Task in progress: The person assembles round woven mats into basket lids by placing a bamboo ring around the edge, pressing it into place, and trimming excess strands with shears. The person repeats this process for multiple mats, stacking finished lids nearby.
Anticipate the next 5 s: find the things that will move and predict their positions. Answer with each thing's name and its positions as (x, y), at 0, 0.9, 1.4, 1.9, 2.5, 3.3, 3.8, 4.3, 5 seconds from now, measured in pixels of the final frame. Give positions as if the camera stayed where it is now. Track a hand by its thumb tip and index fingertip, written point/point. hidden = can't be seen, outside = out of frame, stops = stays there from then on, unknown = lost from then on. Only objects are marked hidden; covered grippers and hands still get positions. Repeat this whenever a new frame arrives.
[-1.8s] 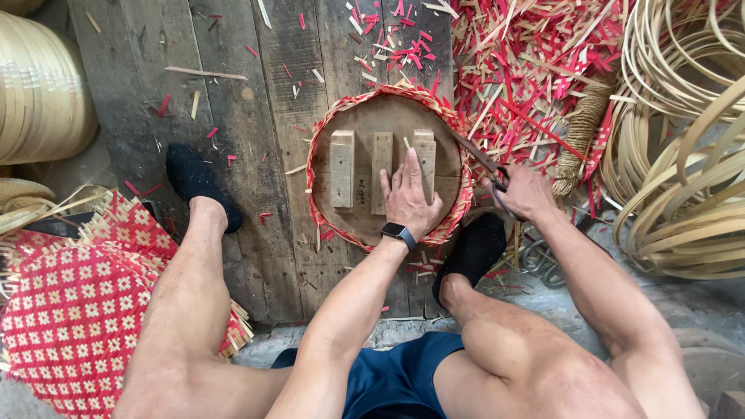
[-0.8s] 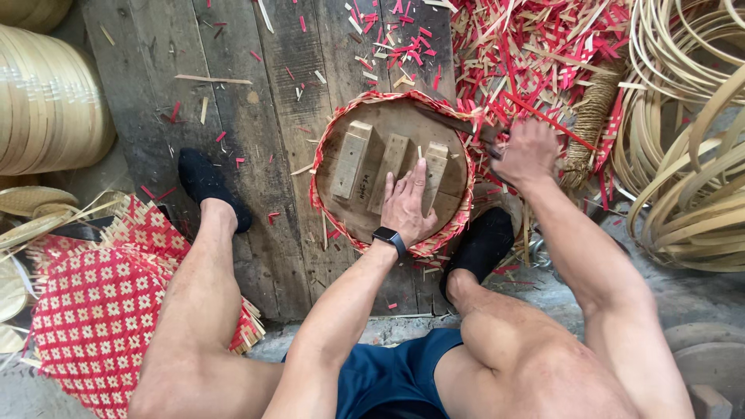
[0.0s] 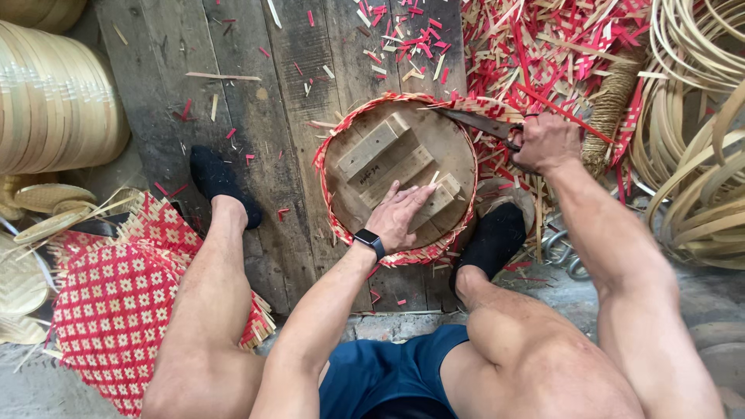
large dark metal shears: (498, 128) (487, 127) (464, 127) (455, 127) (473, 138) (460, 141) (474, 136) (477, 137) (455, 131)
round wooden mold with three blocks: (399, 177) (398, 184) (397, 187) (393, 188) stops
red woven basket lid with rim: (397, 179) (395, 186) stops
left hand: (411, 238)/(431, 185) (395, 239)/(423, 211) (405, 130)/(351, 171) (422, 145)/(354, 162) (442, 183)/(378, 154) (445, 203)/(395, 154) (447, 203)/(396, 154) (441, 225)/(413, 161) (427, 240)/(423, 176)
right hand: (520, 135)/(535, 137) (508, 135)/(523, 137) (485, 138)/(504, 128) (478, 132)/(497, 125) (499, 141)/(513, 143) (478, 170)/(500, 141) (495, 146)/(514, 136) (496, 143)/(511, 132) (475, 147)/(491, 131)

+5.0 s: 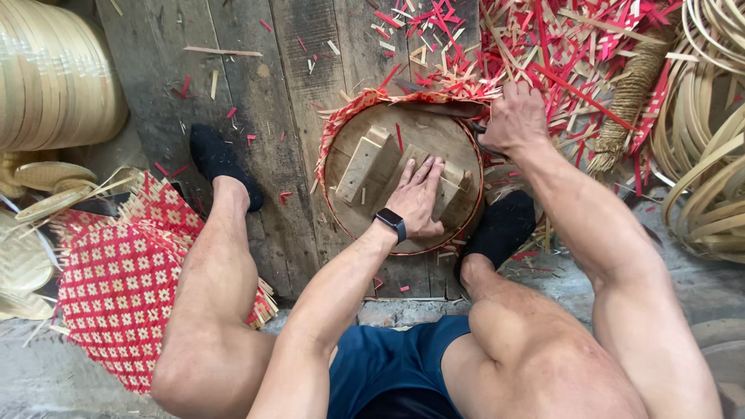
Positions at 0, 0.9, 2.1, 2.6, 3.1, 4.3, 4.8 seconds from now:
large dark metal shears: (471, 113) (499, 121) (466, 123) (485, 127) (470, 122) (481, 119) (458, 118)
left hand: (439, 228)/(436, 161) (406, 168)/(354, 163) (444, 154)/(367, 147) (452, 166)/(378, 141) (454, 167)/(380, 142) (455, 187)/(395, 138) (453, 192)/(399, 138)
right hand: (492, 130)/(511, 113) (521, 142)/(540, 126) (492, 143)/(519, 127) (513, 147)/(526, 135) (494, 135)/(509, 124) (503, 123)/(524, 125) (492, 118)/(509, 122)

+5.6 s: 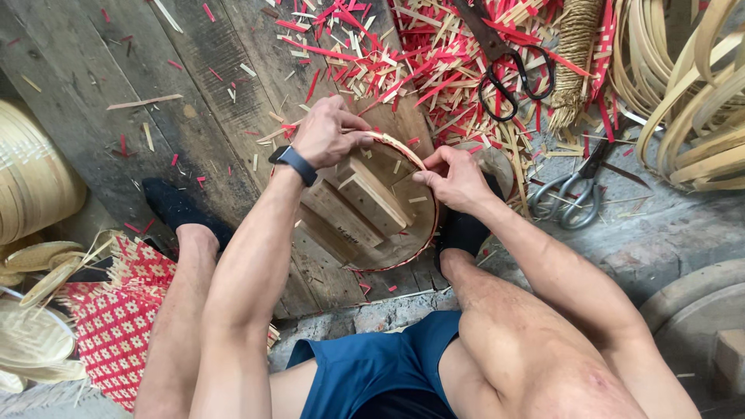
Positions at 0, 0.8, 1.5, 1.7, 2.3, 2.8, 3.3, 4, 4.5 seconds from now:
round wooden mold with three blocks: (363, 204) (360, 196) (369, 180) (371, 166) (366, 140) (366, 144) (338, 155) (425, 197) (436, 181)
red woven basket lid with rim: (363, 200) (344, 197) (317, 208) (307, 208) (317, 183) (296, 210) outside (212, 257) (221, 147)
left hand: (369, 140)/(364, 128) (305, 144)/(299, 138) (298, 203)/(297, 213) (293, 195)/(297, 201) (375, 224)/(376, 228) (342, 218)/(339, 219) (270, 266)/(244, 252) (190, 222)/(217, 196) (308, 157)/(319, 149)
right hand: (416, 177)/(427, 171) (428, 175)/(440, 168) (431, 168)/(441, 162) (431, 146)/(437, 136) (443, 163)/(450, 158) (430, 161)/(445, 147) (313, 221)/(325, 175) (458, 237)/(445, 203) (479, 206)/(464, 166)

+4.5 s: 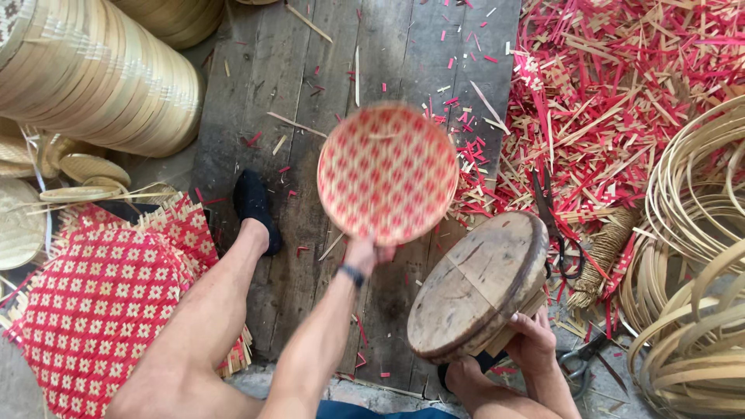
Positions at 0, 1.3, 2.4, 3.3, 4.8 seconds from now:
round wooden mold with three blocks: (480, 286) (453, 229) (437, 221) (437, 221) hidden
red woven basket lid with rim: (388, 175) (355, 67) (355, 67) (355, 67) hidden
round red patterned woven mat: (105, 317) (110, 328) (148, 279) (141, 274) (424, 235)
left hand: (375, 222)/(383, 221) (200, 319)/(170, 316) (211, 305)/(202, 298) (233, 287)/(176, 277) (339, 248)/(337, 233)
right hand: (517, 316)/(511, 284) (502, 281)/(475, 279) (487, 289)/(478, 297) (485, 287)/(475, 294) (492, 258)/(497, 244)

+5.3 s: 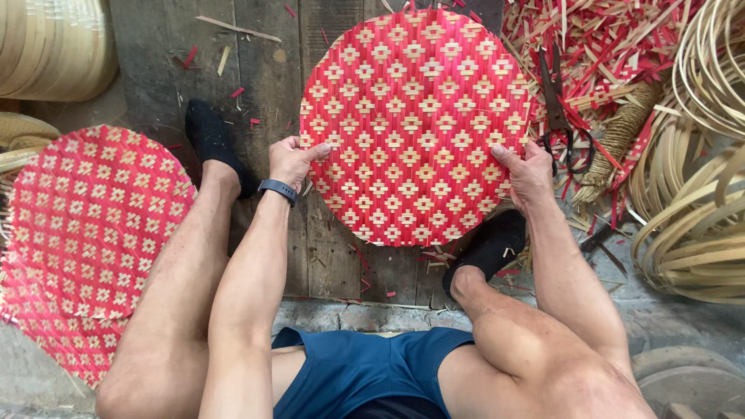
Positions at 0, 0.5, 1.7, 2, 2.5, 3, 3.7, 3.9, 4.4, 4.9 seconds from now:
round red patterned woven mat: (417, 128) (416, 125) (424, 142) stops
thin bamboo ring: hidden hidden outside outside (625, 113) (457, 178) (484, 208) (494, 230) (488, 244) (502, 237)
left hand: (327, 145)/(316, 141) (390, 226)/(414, 157) (455, 185)/(492, 173) (469, 190)/(492, 158) (318, 117)/(383, 100) (290, 143)/(329, 143) (369, 168)/(389, 198) (373, 162)/(389, 199) (372, 153)/(381, 196) (404, 120)/(412, 163)
right hand: (494, 147)/(502, 131) (529, 136)/(524, 125) outside (712, 243)/(691, 252) (672, 114)/(639, 153) (595, 79)/(562, 125) (514, 137)/(563, 138) (505, 146)/(563, 134) (457, 149)/(522, 147) (440, 141)/(521, 141)

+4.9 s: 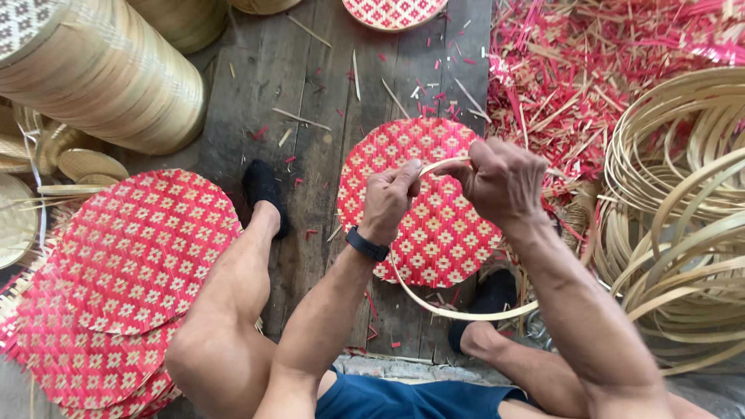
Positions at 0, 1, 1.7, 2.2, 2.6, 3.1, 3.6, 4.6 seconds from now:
thin bamboo ring: (483, 237) (510, 228) (493, 249) (493, 230) (501, 243) (493, 224) (459, 129) (513, 262)
left hand: (416, 162)/(420, 191) (425, 158)/(434, 186) (419, 167)/(420, 193) (434, 159)/(439, 185) (424, 157)/(425, 185) (398, 158)/(401, 185) (330, 137)/(350, 148) (401, 151)/(426, 209)
right hand: (439, 167)/(486, 175) (474, 154)/(526, 149) (451, 170)/(491, 166) (464, 163)/(502, 157) (459, 157)/(501, 169) (505, 121)/(521, 144) (587, 113)/(549, 120) (420, 189)/(466, 185)

